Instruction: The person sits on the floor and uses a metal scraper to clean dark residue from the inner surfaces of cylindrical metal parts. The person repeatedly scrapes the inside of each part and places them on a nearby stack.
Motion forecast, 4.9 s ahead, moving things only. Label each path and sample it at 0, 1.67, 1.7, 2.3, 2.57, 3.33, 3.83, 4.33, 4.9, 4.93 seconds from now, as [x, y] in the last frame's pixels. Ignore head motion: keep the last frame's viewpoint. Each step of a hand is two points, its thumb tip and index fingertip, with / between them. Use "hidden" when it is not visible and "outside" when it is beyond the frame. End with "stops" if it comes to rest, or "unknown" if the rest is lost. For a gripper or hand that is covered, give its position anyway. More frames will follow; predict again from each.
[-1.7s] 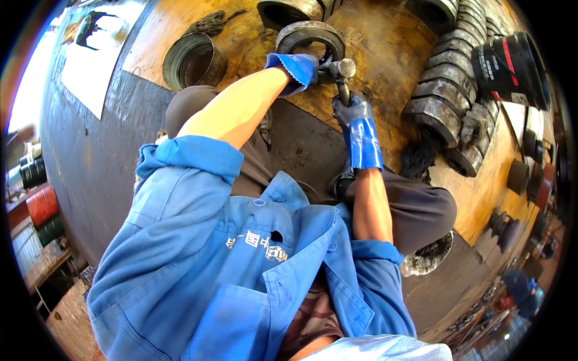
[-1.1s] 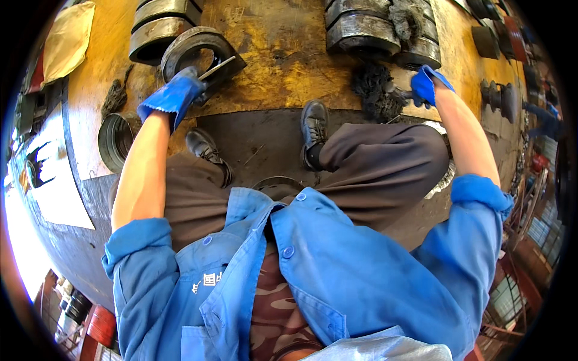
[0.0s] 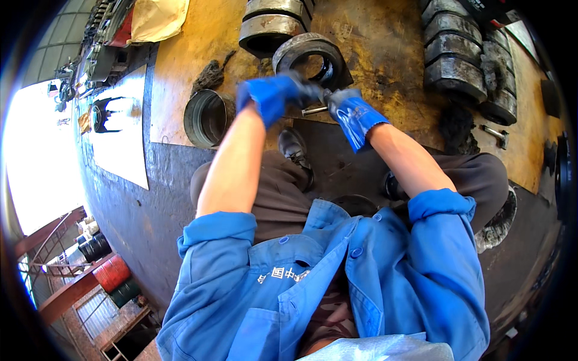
thick cylindrical metal housing: [310, 61] [319, 85] stops
thin black seal ring: hidden hidden hidden [296, 72] [279, 56] [275, 35] outside outside outside outside
long flat metal scraper: hidden [328, 109] [324, 108] [329, 117] [332, 111] [419, 23] outside outside outside outside
long steel bolt: [318, 110] [328, 134] [325, 132] [327, 132] [335, 124] [466, 88] [444, 77] [430, 72] [416, 73] [414, 72]
left hand: [312, 89]/[307, 87] [291, 64]/[291, 66] [291, 64]/[292, 66] [293, 71]/[289, 73] [276, 74]/[271, 75] [262, 26]/[257, 24] outside outside outside outside
right hand: [333, 103]/[331, 98] [344, 125]/[338, 118] [342, 124]/[337, 118] [339, 124]/[336, 119] [347, 125]/[337, 110] [458, 65]/[442, 56] [442, 48]/[414, 37] [402, 38]/[374, 25] [383, 43]/[359, 34] [380, 44]/[356, 37]

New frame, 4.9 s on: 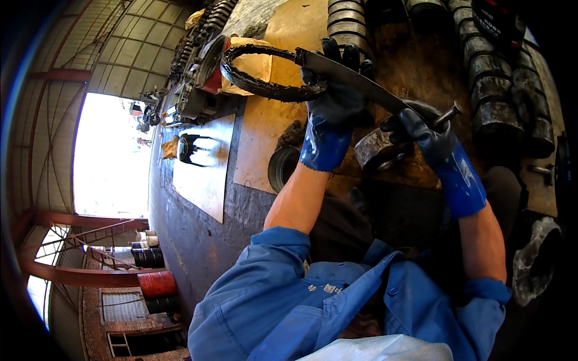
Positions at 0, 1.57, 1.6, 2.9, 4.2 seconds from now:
thin black seal ring: [273, 74] [332, 90] [333, 91] [364, 129] [342, 59]
long flat metal scraper: [355, 79] [407, 123] [408, 124] [421, 136] [412, 96]
long steel bolt: [433, 126] [460, 156] [460, 156] [472, 157] [440, 135]
left hand: [305, 69]/[318, 44] [309, 84]/[321, 82] [309, 84]/[321, 82] [343, 109]/[346, 103] [322, 75]/[332, 73]
right hand: [405, 109]/[393, 106] [444, 132]/[437, 150] [444, 132]/[437, 150] [455, 138]/[445, 153] [437, 106]/[415, 111]

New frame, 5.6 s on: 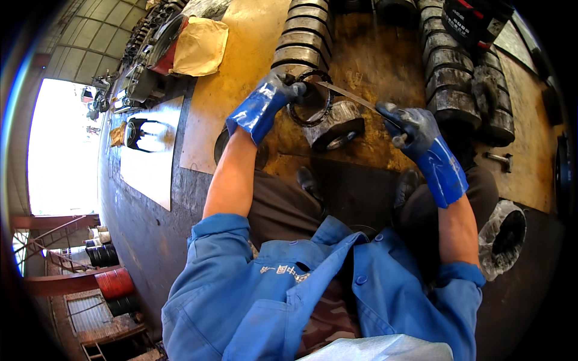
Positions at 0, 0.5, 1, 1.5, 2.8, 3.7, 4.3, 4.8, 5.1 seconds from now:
thin black seal ring: [310, 97] [310, 109] [312, 112] [309, 104] [300, 62] [273, 43] [279, 51] [258, 59] [257, 58]
long flat metal scraper: [350, 96] [344, 99] [344, 100] [351, 93] [352, 96] [457, 41] [518, 261] [496, 245] [486, 250]
long steel bolt: [397, 126] [391, 147] [389, 145] [399, 121] [402, 125] [488, 244] [503, 288] [494, 289] [488, 290]
left hand: [302, 87]/[300, 86] [302, 98]/[296, 97] [309, 99]/[303, 99] [298, 90]/[295, 89] [287, 54]/[288, 57] [264, 58]/[271, 52] [251, 54]/[261, 53] [237, 61]/[245, 60] [236, 59]/[242, 59]
right hand: [390, 128]/[385, 104] [392, 129]/[377, 108] [389, 128]/[375, 108] [386, 117]/[379, 103] [383, 113]/[377, 119] [479, 76]/[465, 70] [513, 268]/[508, 262] [483, 257]/[485, 259] [473, 261]/[477, 260]

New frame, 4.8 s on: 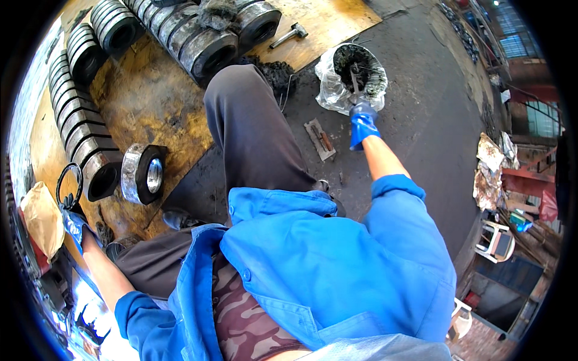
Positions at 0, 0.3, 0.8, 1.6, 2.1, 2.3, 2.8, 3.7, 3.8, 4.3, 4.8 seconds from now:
thin black seal ring: [70, 186] [69, 185] [68, 179] [52, 184] [35, 220] [35, 223] [38, 205] [65, 184] [67, 185] [101, 186] [104, 177]
long flat metal scraper: [356, 85] [351, 98] [370, 98] [236, 71] [42, 108] [43, 162] [59, 171] [84, 168] [88, 167] [108, 143] [118, 141]
long steel bolt: [393, 109] [389, 115] [383, 124] [282, 100] [98, 100] [92, 135] [105, 139] [130, 143] [133, 140] [149, 108] [149, 108]
left hand: [61, 204]/[65, 196] [60, 203]/[63, 197] [59, 198]/[63, 189] [58, 201]/[59, 195] [51, 192]/[42, 194] [56, 177]/[43, 177] [49, 188]/[46, 167] [54, 206]/[62, 193] [53, 206]/[62, 193] [82, 190]/[84, 187] [95, 180]/[92, 175]
right hand: [356, 104]/[360, 103] [351, 115]/[354, 111] [375, 123]/[374, 117] [378, 111]/[373, 100] [78, 84]/[73, 108] [72, 139]/[72, 152] [84, 155]/[85, 161] [107, 143]/[113, 166] [111, 140]/[117, 163] [127, 114]/[131, 130] [128, 112]/[139, 126]

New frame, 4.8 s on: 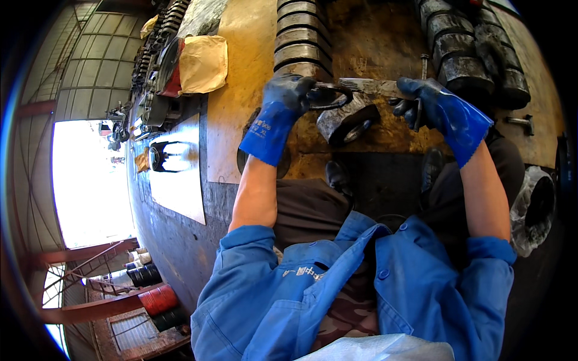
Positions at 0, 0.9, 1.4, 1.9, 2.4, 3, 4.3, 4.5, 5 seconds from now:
thin black seal ring: [323, 96] [320, 72] [338, 68] [324, 52] [363, 61] [341, 72] [306, 72] [309, 64] [296, 57]
long flat metal scraper: [370, 87] [368, 74] [356, 69] [345, 55] [373, 70] [334, 88] [348, 56] [363, 55] [360, 62]
long steel bolt: [421, 92] [419, 90] [403, 92] [400, 79] [389, 82] [367, 124] [395, 79] [408, 72] [413, 76]
left hand: [312, 89]/[312, 83] [301, 71]/[305, 70] [316, 72]/[321, 69] [287, 67]/[287, 66] [382, 43]/[361, 38] [348, 46]/[341, 49] [296, 72]/[290, 74] [293, 64]/[294, 69] [278, 64]/[285, 64]
right hand: [402, 76]/[398, 94] [398, 70]/[389, 81] [381, 89]/[374, 75] [373, 75]/[363, 65] [381, 79]/[376, 71] [373, 112]/[355, 91] [390, 79]/[378, 66] [392, 75]/[385, 66] [385, 74]/[382, 81]

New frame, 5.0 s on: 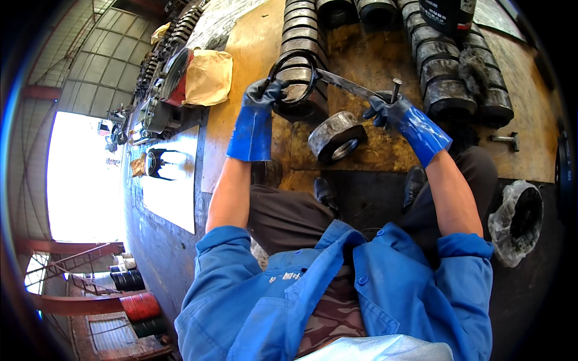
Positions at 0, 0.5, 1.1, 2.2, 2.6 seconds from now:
thin black seal ring: [294, 79] [290, 69] [284, 63] [264, 61] [269, 57]
long flat metal scraper: [348, 86] [337, 95] [333, 94] [329, 85] [332, 84]
long steel bolt: [394, 97] [379, 116] stops
left hand: [278, 83]/[284, 84] [282, 85]/[288, 84] [270, 79]/[278, 77] [260, 83]/[266, 75] [261, 79]/[269, 73]
right hand: [369, 96]/[366, 103] [360, 107]/[355, 114] [363, 100]/[359, 106] [365, 99]/[363, 105] [367, 98]/[366, 103]

